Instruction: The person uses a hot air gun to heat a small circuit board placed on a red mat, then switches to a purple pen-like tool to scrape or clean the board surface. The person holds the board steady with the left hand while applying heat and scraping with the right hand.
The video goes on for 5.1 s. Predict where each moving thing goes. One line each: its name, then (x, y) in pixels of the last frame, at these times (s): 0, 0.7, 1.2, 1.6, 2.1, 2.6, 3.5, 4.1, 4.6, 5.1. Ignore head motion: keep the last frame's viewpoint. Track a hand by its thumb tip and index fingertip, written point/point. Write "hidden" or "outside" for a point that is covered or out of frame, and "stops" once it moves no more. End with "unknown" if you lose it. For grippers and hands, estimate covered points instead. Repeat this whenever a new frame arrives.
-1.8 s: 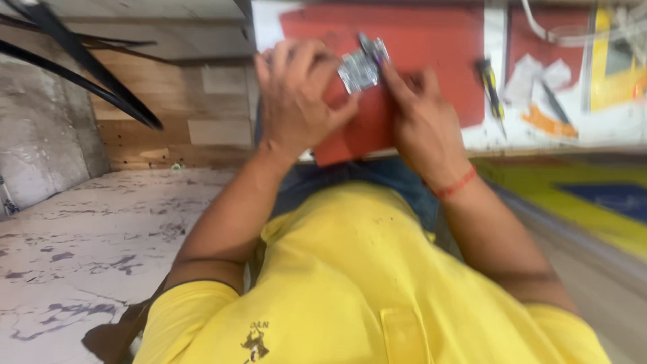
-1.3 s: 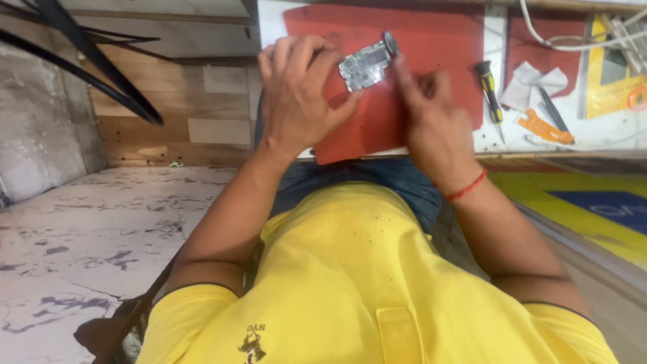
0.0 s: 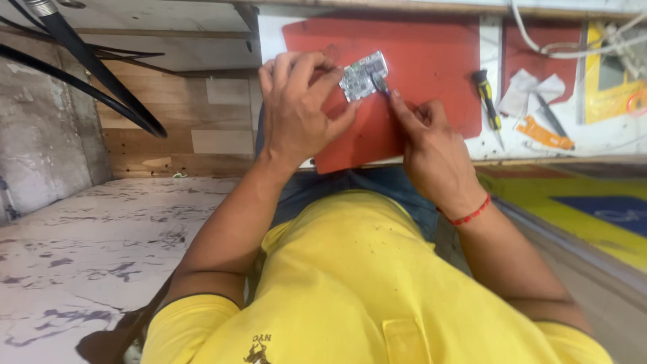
purple toothbrush: (385, 90) (366, 97) (360, 102) (381, 70) (393, 56) (430, 49) (400, 67) (362, 92) (383, 77) (386, 53)
small circuit board: (363, 77) (365, 82) (363, 86) (363, 82) (361, 74) (371, 74) (369, 79) (373, 76) (375, 70) (370, 69)
left hand: (358, 101)/(342, 68) (350, 108)/(331, 80) (347, 115)/(330, 89) (351, 109)/(333, 80) (358, 104)/(340, 73) (362, 107)/(343, 76) (359, 108)/(339, 79) (360, 104)/(339, 77) (361, 103)/(347, 63) (362, 98)/(341, 68)
right hand: (411, 119)/(390, 79) (406, 125)/(378, 90) (404, 133)/(373, 94) (406, 119)/(380, 84) (417, 103)/(395, 66) (445, 100)/(433, 61) (421, 123)/(394, 85) (406, 119)/(374, 81) (413, 122)/(388, 86) (413, 113)/(384, 74)

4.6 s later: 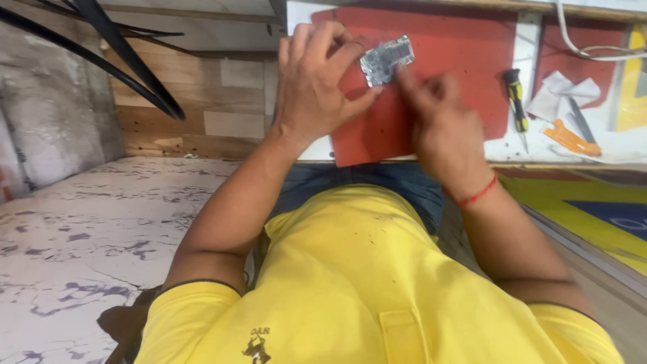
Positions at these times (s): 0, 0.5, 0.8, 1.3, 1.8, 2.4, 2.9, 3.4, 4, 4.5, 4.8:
purple toothbrush: (394, 69) (399, 43) (399, 52) (386, 80) (377, 87) (416, 43) (393, 49) (390, 75) (394, 57) (386, 88) (412, 46)
left hand: (370, 94)/(358, 52) (371, 89)/(352, 57) (368, 91)/(353, 56) (366, 104)/(348, 67) (369, 100)/(352, 65) (375, 92)/(363, 49) (373, 92)/(359, 51) (371, 91)/(359, 57) (370, 88)/(361, 55) (371, 87)/(363, 42) (374, 88)/(364, 53)
right hand: (422, 116)/(398, 79) (422, 107)/(396, 65) (427, 111)/(404, 72) (423, 125)/(394, 85) (421, 111)/(391, 68) (430, 106)/(411, 62) (424, 113)/(399, 69) (425, 117)/(396, 74) (419, 111)/(395, 65) (409, 115)/(387, 71) (427, 107)/(410, 63)

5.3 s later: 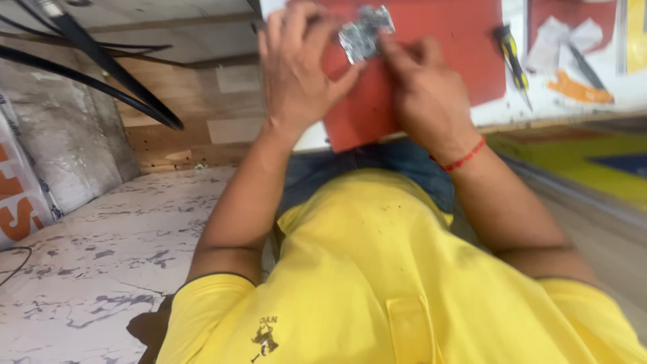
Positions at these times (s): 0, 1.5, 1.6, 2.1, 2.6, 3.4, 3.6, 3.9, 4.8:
purple toothbrush: (378, 33) (392, 43) (380, 52) (369, 72) (360, 79) (372, 61) (367, 86) (377, 64) (366, 80)
small circuit board: (365, 34) (370, 45) (366, 43) (378, 50) (354, 57) (349, 71) (355, 72) (356, 74) (360, 64)
left hand: (360, 70)/(340, 32) (360, 76)/(334, 42) (358, 76)/(334, 42) (361, 79)/(340, 43) (345, 88)/(320, 50) (347, 98)/(321, 66) (349, 101)/(323, 69) (351, 102)/(326, 70) (354, 94)/(330, 55)
right hand: (408, 90)/(380, 54) (420, 82)/(393, 44) (415, 90)/(383, 56) (413, 95)/(380, 66) (410, 94)/(379, 63) (400, 101)/(377, 67) (405, 106)/(380, 71) (412, 110)/(381, 75) (402, 97)/(364, 58)

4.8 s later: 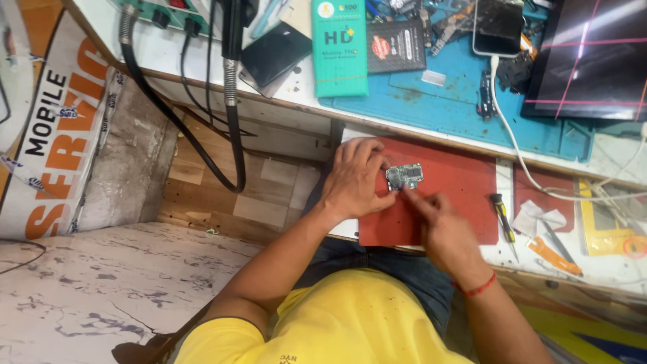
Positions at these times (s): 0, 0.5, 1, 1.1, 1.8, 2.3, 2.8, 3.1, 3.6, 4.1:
purple toothbrush: (405, 188) (407, 183) (412, 179) (420, 168) (426, 166) (410, 183) (407, 181) (414, 164) (425, 174) (410, 178)
small circuit board: (404, 177) (404, 173) (405, 173) (403, 172) (408, 171) (410, 173) (413, 170) (413, 172) (407, 165) (410, 163)
left hand: (394, 195)/(385, 164) (392, 191)/(384, 164) (392, 190)/(383, 164) (392, 189)/(385, 163) (397, 187)/(389, 164) (397, 186)/(389, 163) (397, 187)/(390, 160) (400, 189)/(395, 156) (398, 181)/(392, 156) (397, 181)/(392, 155)
right hand: (429, 207)/(408, 174) (432, 206)/(416, 175) (431, 206)/(416, 175) (428, 204)/(413, 174) (437, 203)/(420, 171) (436, 198)/(415, 167) (434, 212)/(412, 176) (430, 199)/(410, 162) (437, 200)/(420, 165) (435, 204)/(415, 170)

